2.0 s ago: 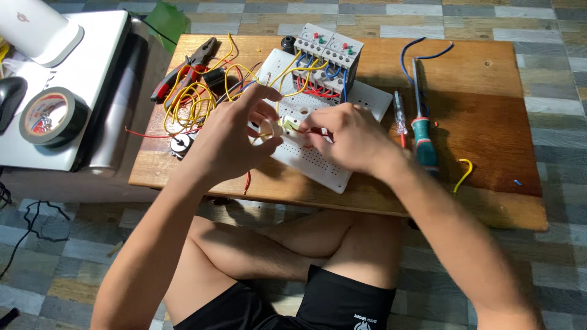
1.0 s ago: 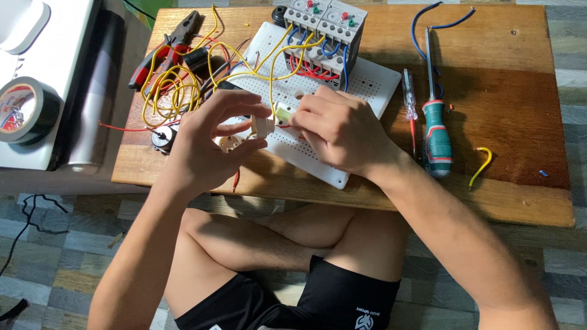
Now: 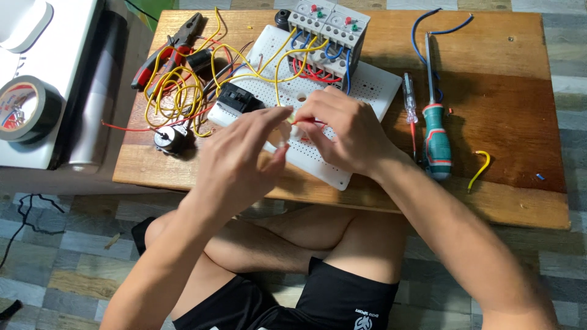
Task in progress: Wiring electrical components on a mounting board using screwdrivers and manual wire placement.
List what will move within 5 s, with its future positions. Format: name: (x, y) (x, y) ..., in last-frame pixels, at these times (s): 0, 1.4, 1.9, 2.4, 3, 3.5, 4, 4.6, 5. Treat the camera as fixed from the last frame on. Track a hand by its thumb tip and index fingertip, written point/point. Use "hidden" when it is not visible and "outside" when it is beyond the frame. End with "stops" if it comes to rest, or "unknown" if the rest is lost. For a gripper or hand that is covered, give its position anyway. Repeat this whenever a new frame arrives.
white ring-shaped socket cap: (280, 134) (289, 143) (286, 135) (275, 132) (280, 133) (277, 133) (281, 133) (283, 132) (290, 134)
short red wire: (307, 121) hidden (304, 134) (302, 129) (312, 130) hidden hidden (308, 139) (305, 140)
left hand: (278, 142)/(291, 109) (296, 152)/(293, 131) (290, 151)/(280, 128) (282, 148)/(266, 117) (286, 151)/(271, 122) (282, 150)/(282, 110) (278, 147)/(286, 118) (285, 147)/(282, 120) (290, 146)/(290, 118)
right hand: (295, 120)/(298, 126) (310, 125)/(304, 124) (310, 126)/(302, 125) (305, 132)/(302, 131) (304, 132)/(303, 135) (301, 128)/(297, 126) (302, 128)/(297, 125) (309, 133)/(296, 126) (308, 132)/(295, 113)

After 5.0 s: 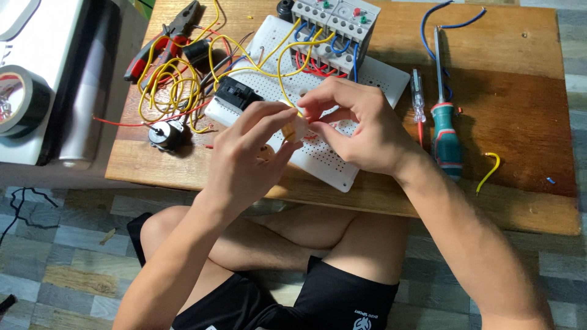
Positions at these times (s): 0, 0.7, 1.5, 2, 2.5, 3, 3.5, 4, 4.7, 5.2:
white cylindrical lamp socket: (265, 154) hidden hidden hidden hidden (300, 175) (285, 173) (292, 174) stops
white ring-shaped socket cap: (294, 129) (300, 132) (300, 133) (299, 134) (310, 134) (320, 138) hidden hidden hidden hidden
left hand: (295, 142)/(295, 113) (297, 153)/(296, 122) (281, 124)/(286, 131) (285, 122)/(285, 140) (291, 124)/(290, 138) (291, 136)/(295, 144) (303, 183)/(288, 147) (292, 142)/(295, 142) (290, 144)/(296, 145) (296, 146)/(297, 142)
right hand: (314, 128)/(301, 107) (321, 124)/(321, 112) (315, 123)/(317, 118) (294, 151)/(283, 111) (297, 142)/(297, 124) (299, 148)/(308, 135) (301, 138)/(300, 146) stops

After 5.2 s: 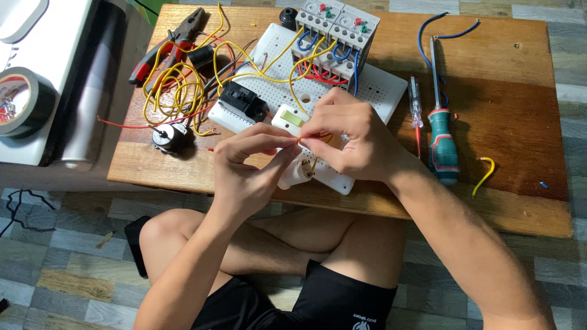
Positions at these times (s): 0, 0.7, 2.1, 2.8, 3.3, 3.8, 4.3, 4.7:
white cylindrical lamp socket: (294, 173) (284, 169) (294, 175) (294, 175) (294, 175) (294, 175) (281, 175) (279, 172)
left hand: (299, 147)/(301, 142) (300, 179)/(295, 151) (290, 143)/(295, 146) (293, 138)/(296, 142) (298, 145)/(303, 147) (306, 173)/(293, 151) (305, 179)/(291, 160) (306, 177)/(294, 158)
right hand: (305, 136)/(303, 144) (308, 136)/(305, 143) (308, 132)/(298, 138) (305, 132)/(298, 138) (305, 132)/(301, 140) (304, 134)/(300, 139) (318, 154)/(314, 156) (309, 156)/(305, 159)

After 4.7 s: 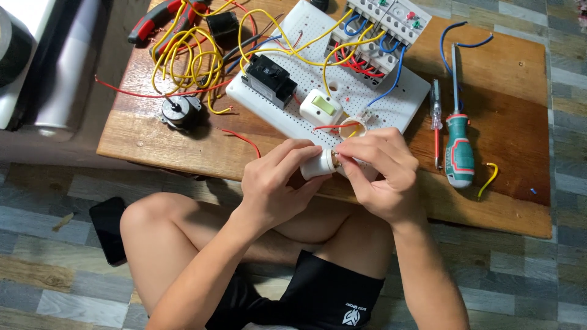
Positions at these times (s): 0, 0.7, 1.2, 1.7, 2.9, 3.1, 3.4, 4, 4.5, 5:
white cylindrical lamp socket: (317, 164) (318, 163) (319, 164) (320, 165) (319, 167) (319, 167) (320, 167) (320, 151) (316, 132) (315, 128)
left hand: (323, 171)/(319, 150) (322, 170)/(319, 150) (322, 172)/(319, 150) (324, 172)/(320, 151) (325, 171)/(323, 153) (325, 171)/(322, 152) (323, 172)/(323, 152) (318, 159)/(327, 133) (308, 158)/(314, 127) (310, 156)/(312, 125)
right hand: (337, 150)/(335, 152) (335, 147)/(334, 144) (338, 147)/(336, 141) (337, 151)/(338, 142) (338, 153)/(341, 139) (338, 151)/(341, 142) (355, 143)/(354, 138) (328, 115)/(332, 120) (339, 126)/(339, 123) (334, 128)/(335, 122)

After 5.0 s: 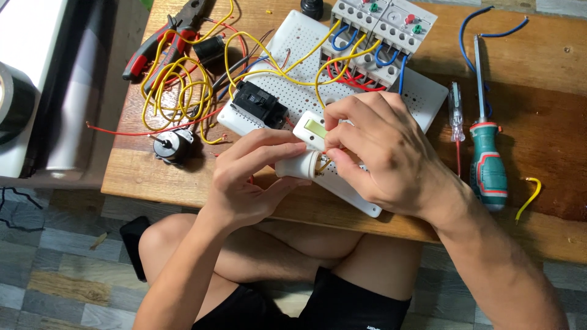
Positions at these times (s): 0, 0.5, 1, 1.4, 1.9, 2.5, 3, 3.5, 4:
short red wire: (325, 153) (324, 156) (323, 159) (326, 153) (334, 149) (339, 148) (343, 155) stops
teal and red handled screwdriver: (483, 129) (483, 129) (483, 129) (483, 129) (483, 129) (483, 129) (483, 129) (495, 124) outside
left hand: (307, 179)/(304, 149) (309, 182)/(306, 150) (310, 186)/(309, 154) (308, 182)/(304, 146) (305, 179)/(301, 146) (307, 181)/(305, 150) (308, 194)/(315, 158) (312, 192)/(321, 156) (313, 189)/(325, 150)
right hand: (329, 150)/(329, 145) (330, 155)/(330, 151) (328, 156)/(327, 156) (336, 158)/(324, 150) (334, 155)/(332, 146) (331, 153)/(342, 150) (334, 160)/(335, 139) (479, 159)/(512, 143) outside

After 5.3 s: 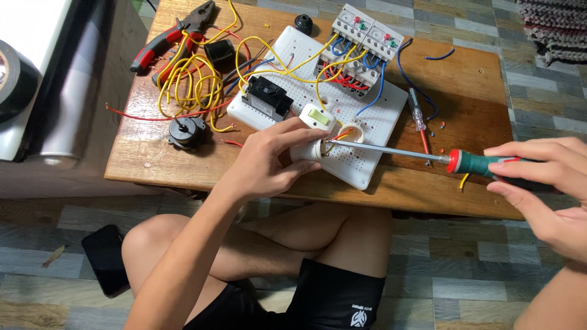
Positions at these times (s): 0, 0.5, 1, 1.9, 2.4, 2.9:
teal and red handled screwdriver: (449, 160) (457, 141) (455, 139) (453, 143) (453, 125) (451, 138)
right hand: (492, 189)/(498, 169) (531, 135)/(546, 107) (575, 122)/(554, 101) (551, 125)/(542, 111) (538, 125)/(550, 90) (571, 123)/(536, 119)

